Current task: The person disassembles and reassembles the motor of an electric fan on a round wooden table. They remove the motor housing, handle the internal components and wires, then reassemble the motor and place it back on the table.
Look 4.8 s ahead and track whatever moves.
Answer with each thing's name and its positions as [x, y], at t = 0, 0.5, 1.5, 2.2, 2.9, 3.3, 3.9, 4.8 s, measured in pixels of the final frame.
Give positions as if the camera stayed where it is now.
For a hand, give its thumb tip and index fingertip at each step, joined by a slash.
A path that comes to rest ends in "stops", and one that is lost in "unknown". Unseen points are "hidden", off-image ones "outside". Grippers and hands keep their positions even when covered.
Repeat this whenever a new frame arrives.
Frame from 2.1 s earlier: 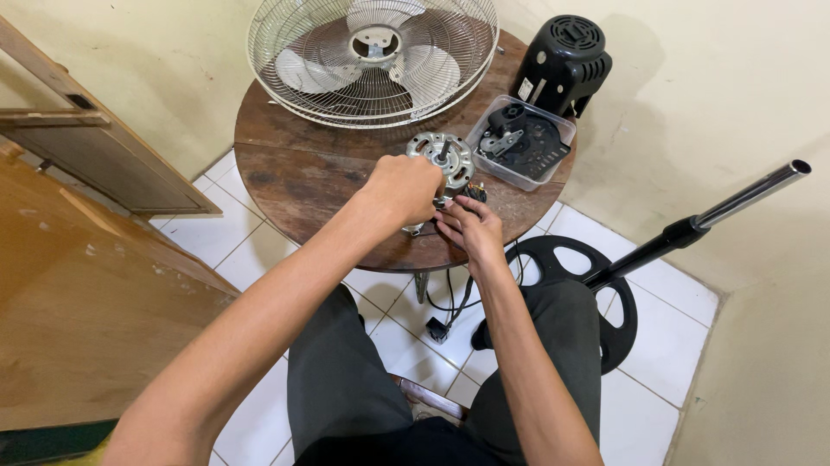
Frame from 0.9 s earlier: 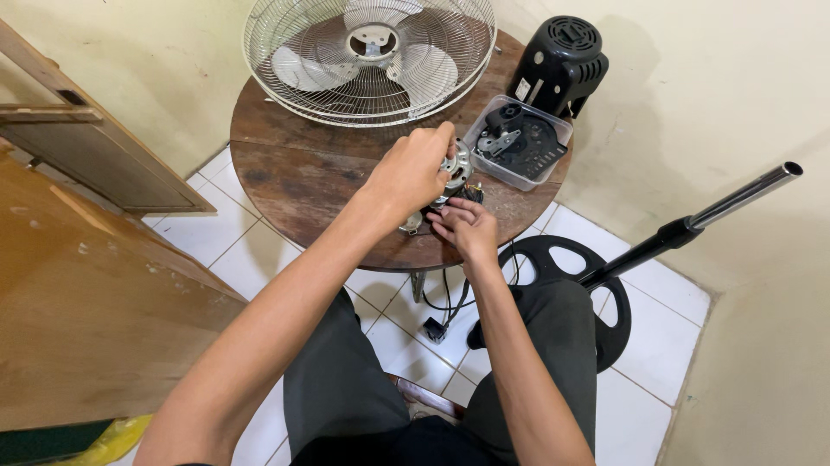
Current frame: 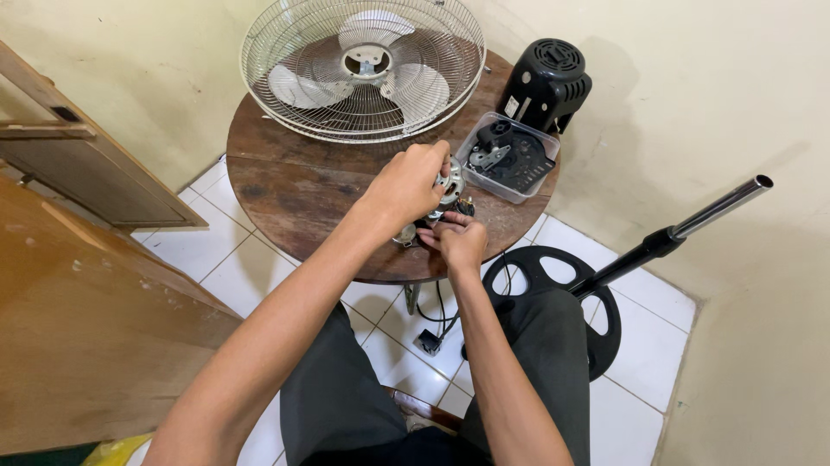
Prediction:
silver fan motor with wires: [446, 185] [447, 184] [449, 180] [439, 181] [433, 180] [432, 181] [433, 180] [428, 169]
left hand: [436, 188]/[440, 168] [437, 188]/[437, 170] [446, 173]/[442, 158] [449, 180]/[456, 159] [443, 184]/[454, 158] [443, 188]/[453, 165] [456, 197]/[460, 168] [449, 194]/[467, 176]

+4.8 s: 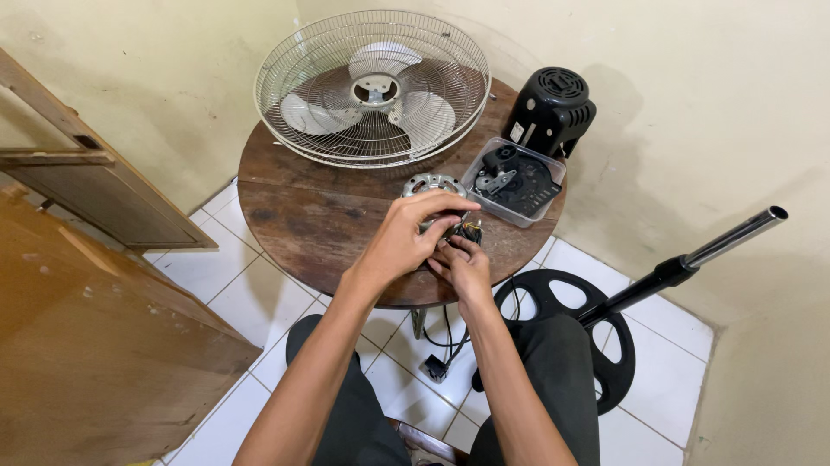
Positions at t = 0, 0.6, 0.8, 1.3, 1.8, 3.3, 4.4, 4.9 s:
left hand: [455, 223]/[473, 205] [457, 222]/[468, 199] [454, 219]/[459, 198] [458, 223]/[470, 199] [455, 228]/[454, 202] [456, 211]/[462, 201] [442, 186]/[449, 204] [458, 189]/[448, 215]
right hand: [443, 242]/[450, 237] [443, 241]/[450, 236] [445, 239]/[449, 234] [451, 238]/[442, 239] [445, 237]/[435, 248] [446, 248]/[436, 258] stops

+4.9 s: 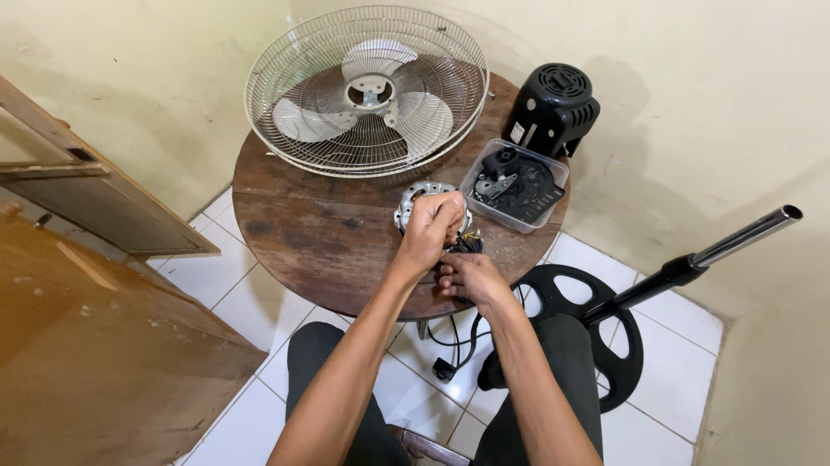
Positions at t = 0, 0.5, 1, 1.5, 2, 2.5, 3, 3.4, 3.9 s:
silver fan motor with wires: [425, 208] [430, 210] [434, 205] [436, 211] [437, 208] [436, 207] [449, 211] stops
left hand: [459, 196]/[449, 224] [436, 217]/[449, 238] [451, 206]/[444, 240] [442, 202]/[429, 235] [427, 210]/[443, 234] [440, 192]/[437, 231] [437, 184]/[435, 221] [456, 220]/[444, 208] [450, 231]/[445, 209]
right hand: [446, 255]/[441, 266] [445, 255]/[435, 261] [444, 251]/[438, 265] [439, 254]/[435, 262] [445, 251]/[444, 264] [445, 253]/[450, 265] [437, 248]/[433, 257] [443, 245]/[435, 250] [446, 242]/[437, 248]

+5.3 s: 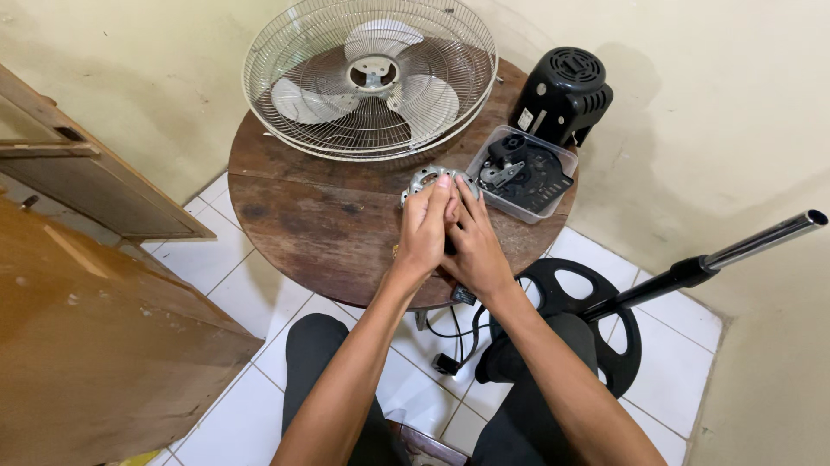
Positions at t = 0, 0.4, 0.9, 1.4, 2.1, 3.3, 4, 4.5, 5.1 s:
black-handled screwdriver: hidden hidden hidden hidden hidden [423, 218] [439, 209] [455, 163] [470, 120]
silver fan motor with wires: [437, 190] [439, 192] [441, 195] [435, 193] [433, 194] [434, 201] [448, 218] stops
left hand: [442, 179]/[448, 215] [456, 179]/[444, 218] [442, 186]/[448, 201] [447, 179]/[444, 218] [455, 182]/[448, 210] [447, 227]/[433, 229] [454, 228]/[453, 210] [471, 187]/[452, 182] [472, 134]/[463, 130]
right hand: [433, 251]/[434, 204] [434, 256]/[441, 227] [438, 255]/[439, 209] [432, 253]/[432, 210] [436, 250]/[436, 217] [442, 262]/[439, 202] [512, 200]/[492, 189] [502, 204]/[492, 198] [505, 189]/[494, 178]

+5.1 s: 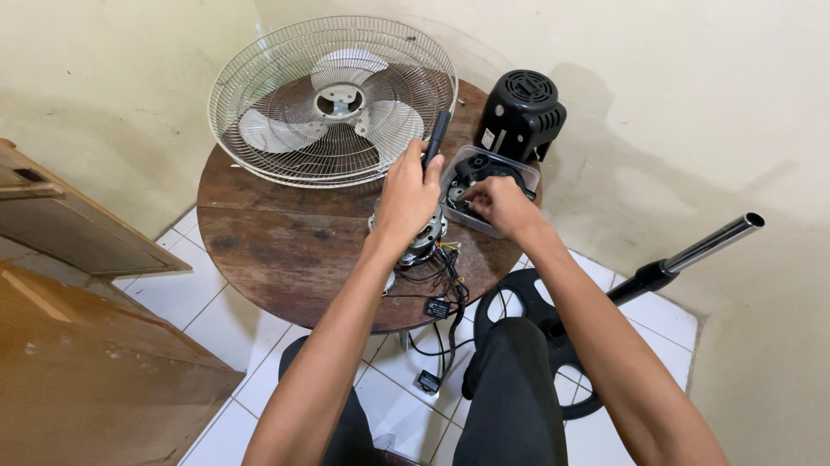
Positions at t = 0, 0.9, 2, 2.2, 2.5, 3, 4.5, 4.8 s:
black-handled screwdriver: [434, 142] [389, 224] [432, 219] [430, 215] [427, 216] [425, 217] [435, 212] [432, 212]
small metal screw: hidden [426, 214] [446, 237] [451, 231] [450, 233] [447, 237] [462, 227] [459, 225]
left hand: [437, 156]/[429, 152] [413, 241]/[405, 218] [439, 233]/[436, 229] [441, 227]/[440, 226] [437, 228]/[438, 225] [437, 230]/[435, 228] [454, 227]/[443, 239] [456, 230]/[452, 225]
right hand: [477, 205]/[466, 195] [439, 219]/[428, 207] [458, 243]/[454, 222] [458, 247]/[458, 213] [458, 244]/[456, 217] [452, 247]/[457, 212] [470, 240]/[467, 224] [473, 238]/[469, 220]

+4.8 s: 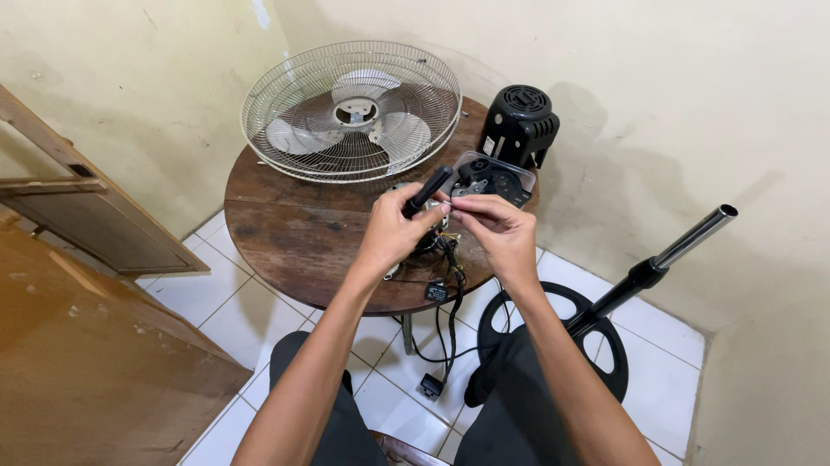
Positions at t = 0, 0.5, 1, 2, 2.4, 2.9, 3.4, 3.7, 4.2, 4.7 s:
black-handled screwdriver: [425, 193] [434, 192] [433, 193] [429, 181] [431, 180] [429, 181] [430, 178] [433, 181] [431, 177] [443, 192]
left hand: [446, 208]/[443, 206] [453, 206]/[449, 204] [453, 206]/[447, 206] [450, 198]/[444, 205] [442, 192]/[438, 211] [444, 191]/[442, 206] [451, 189]/[445, 201] [450, 190]/[443, 200] [454, 189]/[445, 197] [438, 203]/[435, 193]
right hand: [461, 216]/[458, 199] [461, 211]/[464, 191] [461, 213]/[468, 192] [462, 207]/[475, 186] [457, 210]/[474, 187] [459, 205]/[473, 184] [463, 203]/[476, 182] [466, 201]/[477, 181] [466, 199]/[479, 182] [464, 216]/[459, 210]

